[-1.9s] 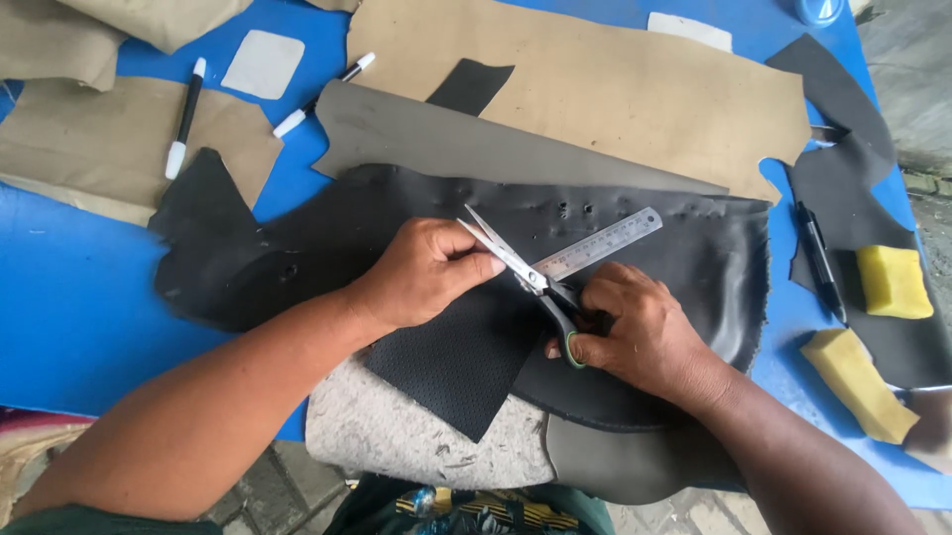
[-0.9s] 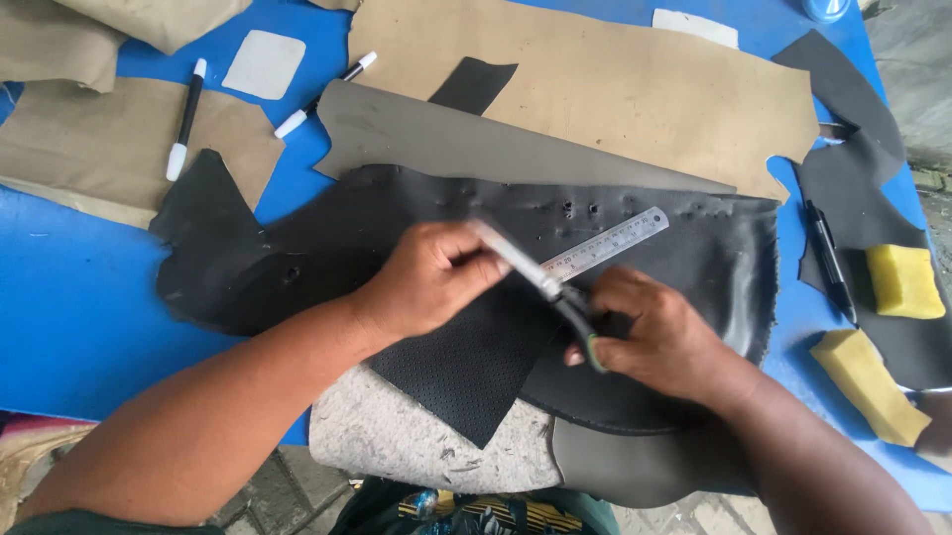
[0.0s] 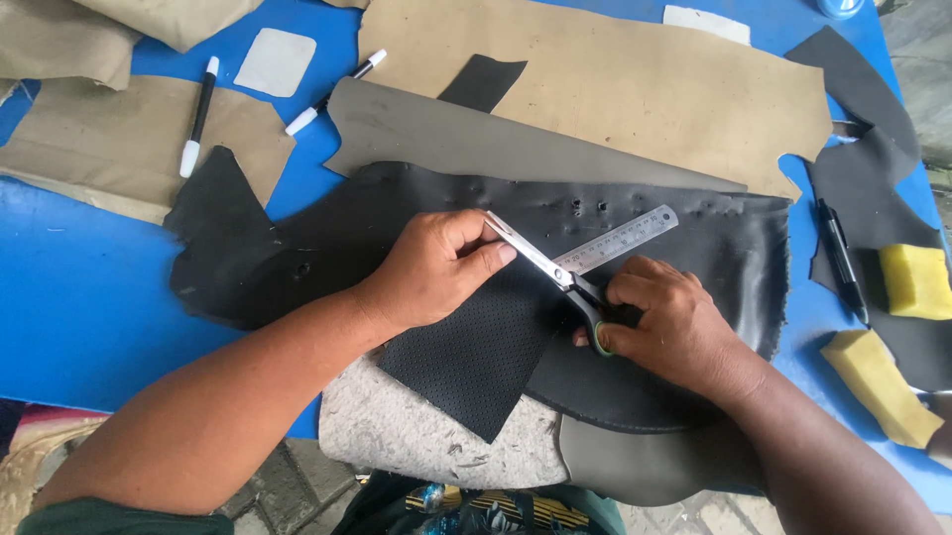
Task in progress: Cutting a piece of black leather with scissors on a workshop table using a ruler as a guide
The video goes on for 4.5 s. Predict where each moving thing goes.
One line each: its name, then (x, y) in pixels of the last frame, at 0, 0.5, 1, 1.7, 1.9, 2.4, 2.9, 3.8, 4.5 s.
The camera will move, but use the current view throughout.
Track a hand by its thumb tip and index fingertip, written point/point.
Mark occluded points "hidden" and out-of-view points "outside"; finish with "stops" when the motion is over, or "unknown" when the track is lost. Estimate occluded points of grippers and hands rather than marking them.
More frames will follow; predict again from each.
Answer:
scissors with black and green handles: (564, 278) (578, 272) (584, 270) (586, 274) (572, 280) stops
left hand: (508, 239)/(510, 253) (518, 244)/(518, 253) (509, 245)/(513, 252) (511, 249)/(515, 248) (514, 252)/(516, 247) (514, 262)/(515, 249) (507, 254)/(508, 240) (502, 254)/(506, 246) (497, 233)/(502, 241)
right hand: (600, 335)/(615, 313) (597, 343)/(621, 317) (607, 343)/(628, 316) (610, 344)/(630, 308) (612, 345)/(620, 309) (612, 329)/(624, 306) (623, 334)/(630, 297) (623, 321)/(631, 301) (612, 335)/(629, 314)

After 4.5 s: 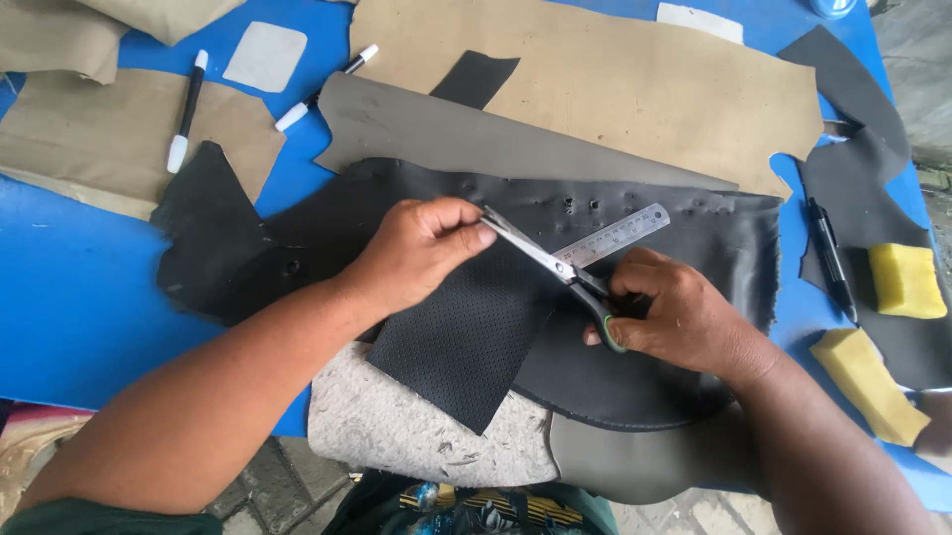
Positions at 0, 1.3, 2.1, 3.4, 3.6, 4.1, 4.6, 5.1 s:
scissors with black and green handles: (565, 272) (543, 284) (542, 282) (569, 268) (555, 272) (569, 270) (576, 260) (569, 270)
left hand: (487, 230)/(493, 239) (510, 255)/(511, 273) (502, 244)/(498, 266) (505, 243)/(503, 255) (506, 243)/(507, 256) (508, 255)/(502, 250) (508, 261)/(500, 261) (496, 259)/(501, 253)
right hand: (602, 332)/(620, 311) (559, 356)/(594, 323) (564, 354)/(594, 323) (588, 338)/(611, 307) (586, 331)/(608, 309) (604, 338)/(615, 301) (612, 330)/(617, 297) (605, 332)/(619, 308)

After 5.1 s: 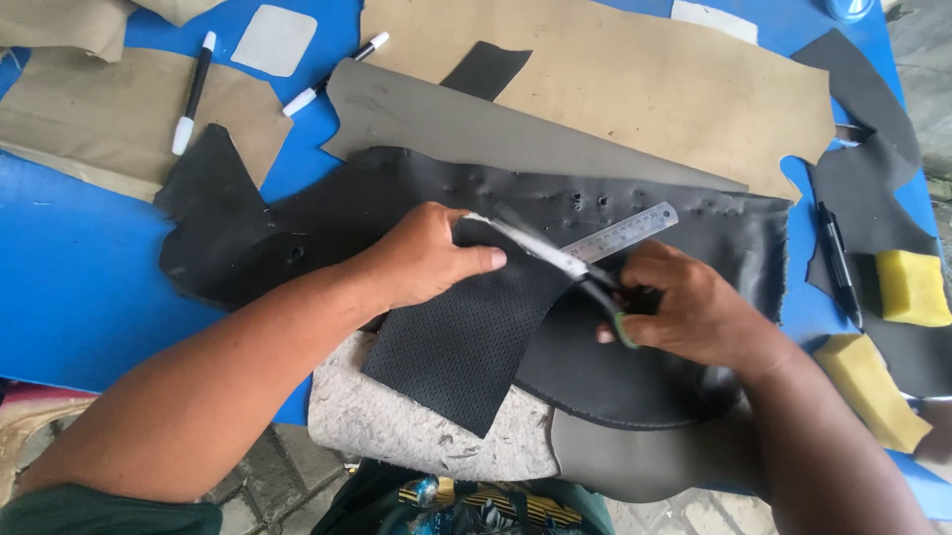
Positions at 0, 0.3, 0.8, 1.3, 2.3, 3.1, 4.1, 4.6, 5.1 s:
scissors with black and green handles: (576, 267) (601, 275) (614, 257) (585, 276) (572, 273) (567, 265) (559, 271) (564, 261) (563, 275)
left hand: (503, 254)/(508, 247) (494, 244)/(504, 230) (491, 243)/(498, 234) (500, 252)/(508, 245) (510, 243)/(514, 239) (508, 239)/(506, 257) (512, 246)/(500, 262) (505, 233)/(494, 255) (516, 251)/(519, 244)
right hand: (610, 331)/(625, 307) (640, 347)/(655, 312) (638, 331)/(670, 312) (622, 348)/(651, 317) (606, 330)/(628, 313) (597, 323)/(618, 309) (584, 332)/(602, 304) (588, 323)/(603, 312) (587, 343)/(612, 309)

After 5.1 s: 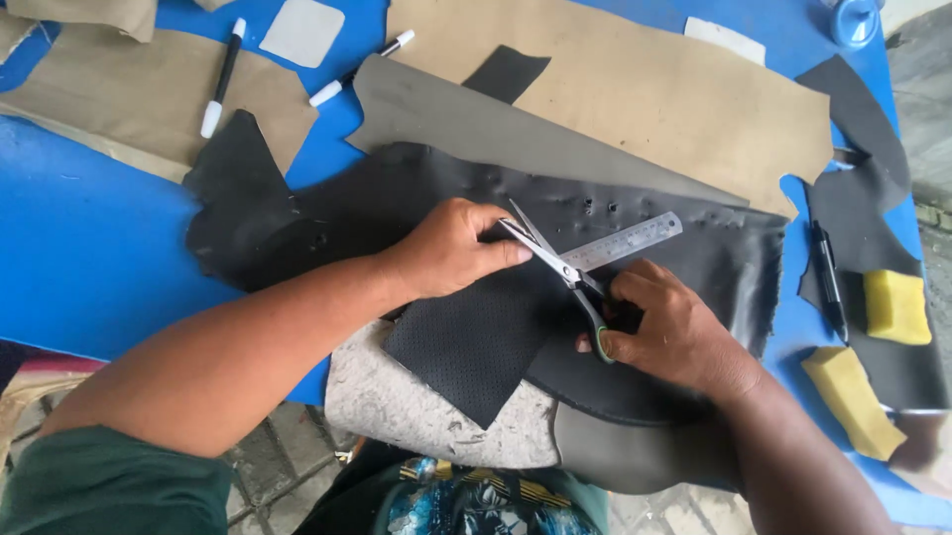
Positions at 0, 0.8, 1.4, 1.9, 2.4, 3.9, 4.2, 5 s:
scissors with black and green handles: (571, 275) (588, 265) (587, 275) (576, 277) (578, 272) (602, 260) (625, 272) (605, 265)
perforated black leather piece: (479, 328) (477, 329) (483, 321) (479, 326) (480, 326) (493, 318) (500, 299) (501, 301)
left hand: (531, 249)/(534, 243) (528, 269)/(528, 253) (530, 256)/(530, 238) (527, 259)/(529, 249) (533, 247)/(534, 240) (529, 254)/(522, 260) (518, 238)/(519, 247) (519, 238)/(529, 237)
right hand: (591, 340)/(616, 310) (617, 332)/(628, 310) (619, 336)/(633, 314) (608, 338)/(626, 316) (608, 335)/(630, 318) (623, 342)/(643, 311) (652, 342)/(672, 311) (623, 332)/(647, 312)

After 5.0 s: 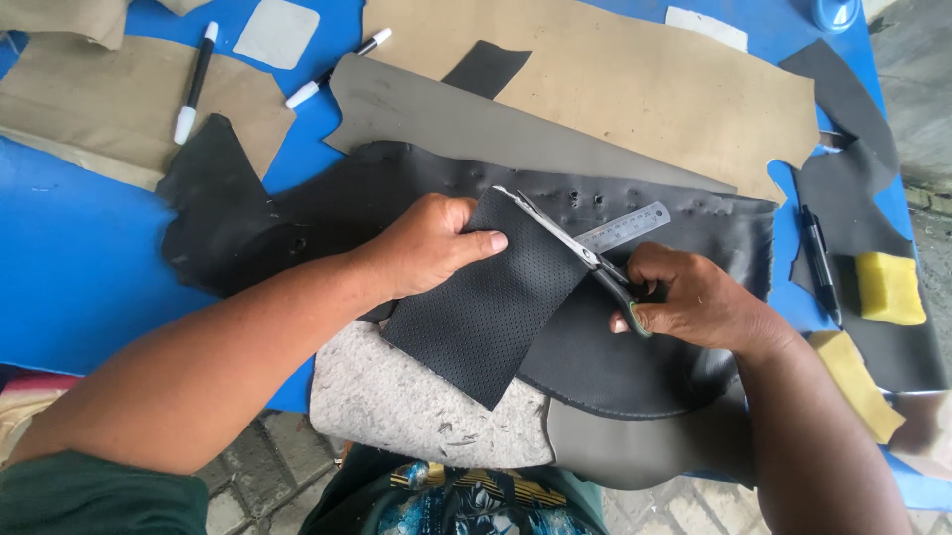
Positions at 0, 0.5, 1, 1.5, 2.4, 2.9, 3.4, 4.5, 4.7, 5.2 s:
scissors with black and green handles: (592, 260) (580, 257) (574, 261) (575, 248) (617, 264) (607, 259) (585, 259) (569, 266) (581, 255) (566, 260)
perforated black leather piece: (486, 300) (482, 306) (478, 312) (479, 313) (481, 296) (481, 298) (479, 305) (472, 319) stops
left hand: (502, 235)/(512, 234) (507, 240)/(507, 252) (502, 251)/(493, 265) (503, 262)/(506, 252) (500, 238)/(508, 226) (502, 243)/(511, 224) (505, 246)/(512, 222) (519, 243)/(524, 241) (511, 231)/(508, 225) (505, 227)/(508, 222)
right hand: (613, 327)/(636, 305) (607, 320)/(631, 306) (595, 329)/(622, 305) (597, 309)/(610, 293) (649, 318)/(673, 300) (639, 324)/(662, 300) (619, 315)/(630, 299) (606, 314)/(622, 301) (600, 315)/(619, 293) (597, 308)/(616, 295)

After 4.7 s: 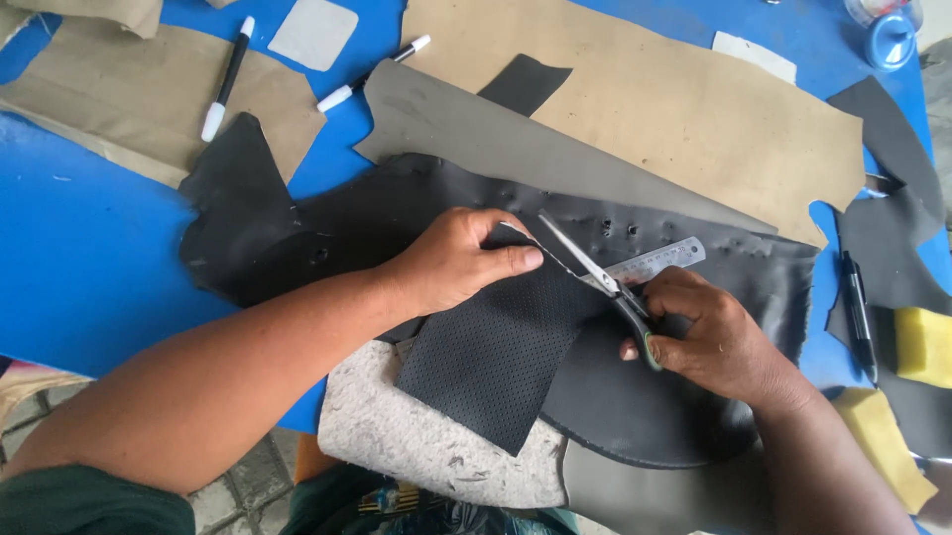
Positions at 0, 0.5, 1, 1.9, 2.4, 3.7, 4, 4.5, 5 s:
scissors with black and green handles: (610, 285) (593, 289) (585, 292) (575, 298) (582, 290) (597, 284) stops
left hand: (543, 259)/(540, 252) (537, 254)/(539, 248) (542, 266)/(546, 265) (547, 281)/(544, 281) (538, 263)/(541, 281) (533, 282)/(534, 280) (535, 286)/(534, 283) (539, 289)/(524, 296) (545, 277)/(554, 263)
right hand: (626, 352)/(647, 330) (623, 343)/(643, 330) (612, 355)/(631, 332) (600, 361)/(624, 330) (609, 343)/(629, 326) (613, 345)/(641, 330) (608, 364)/(639, 330) (621, 342)/(642, 324) (625, 354)/(645, 321)

